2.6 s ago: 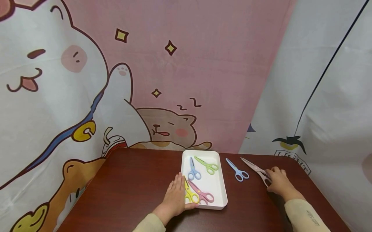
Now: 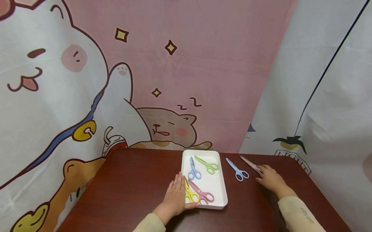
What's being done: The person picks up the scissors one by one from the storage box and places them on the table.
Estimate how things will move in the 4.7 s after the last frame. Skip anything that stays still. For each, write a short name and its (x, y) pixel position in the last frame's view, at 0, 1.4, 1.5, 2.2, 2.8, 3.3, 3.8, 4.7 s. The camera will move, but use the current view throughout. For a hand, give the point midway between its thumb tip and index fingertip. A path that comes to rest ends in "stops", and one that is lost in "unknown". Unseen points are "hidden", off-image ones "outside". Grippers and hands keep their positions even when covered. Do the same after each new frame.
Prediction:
small pink scissors: (201, 192) (201, 192) (201, 192) (201, 192) (198, 190) (200, 188) (200, 188) (201, 181)
right hand: (262, 173) (219, 177) (218, 178) (207, 187) (204, 192) (208, 191) (208, 195) (210, 187)

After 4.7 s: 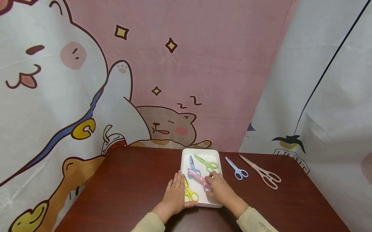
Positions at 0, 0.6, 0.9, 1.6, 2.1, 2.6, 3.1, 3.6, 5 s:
small pink scissors: (201, 180) (204, 175) (206, 174) (212, 169) (218, 167) (224, 166) (230, 166) (237, 167) (251, 167)
right hand: (209, 186) (212, 182) (214, 180) (219, 176) (225, 174) (230, 173) (236, 173) (244, 174) (259, 174)

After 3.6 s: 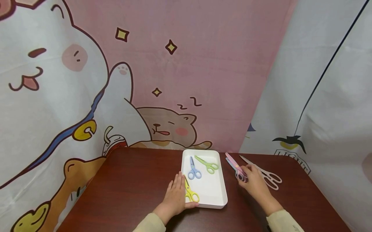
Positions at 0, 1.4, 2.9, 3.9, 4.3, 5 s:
small pink scissors: (237, 168) (252, 167) (275, 167) (285, 171) (284, 173) (283, 174)
right hand: (245, 174) (260, 174) (282, 175) (296, 181) (295, 183) (293, 181)

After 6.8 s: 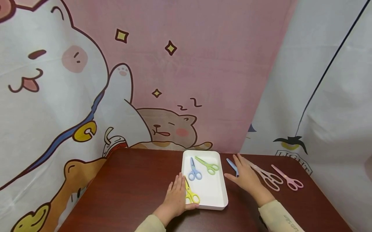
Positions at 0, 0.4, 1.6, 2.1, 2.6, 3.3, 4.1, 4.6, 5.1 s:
small blue scissors: (194, 170) (194, 170) (194, 170) (194, 170) (192, 168) (192, 167) (195, 163) (195, 156) (200, 155)
right hand: (234, 165) (223, 167) (198, 169) (196, 172) (196, 173) (197, 176) (201, 171) (200, 163) (205, 162)

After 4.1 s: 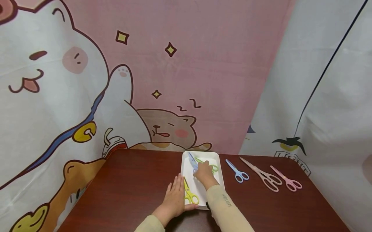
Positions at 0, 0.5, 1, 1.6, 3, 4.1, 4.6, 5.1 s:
small blue scissors: (194, 164) (195, 156) (199, 155) (210, 158) (232, 169) (241, 179) (242, 184) (243, 186)
right hand: (201, 171) (199, 163) (204, 163) (215, 166) (237, 175) (249, 188) (251, 193) (250, 195)

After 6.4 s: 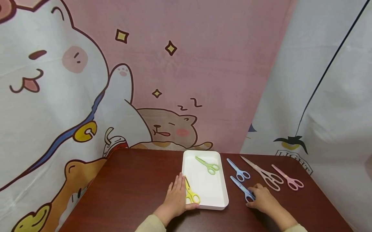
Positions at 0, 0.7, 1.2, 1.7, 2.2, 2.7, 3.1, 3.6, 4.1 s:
yellow scissors: (191, 193) (191, 193) (191, 193) (191, 193) (191, 190) (193, 187) (195, 184) (198, 177) (200, 171)
right hand: (251, 198) (236, 185) (214, 184) (198, 191) (199, 191) (197, 194) (203, 191) (205, 185) (207, 178)

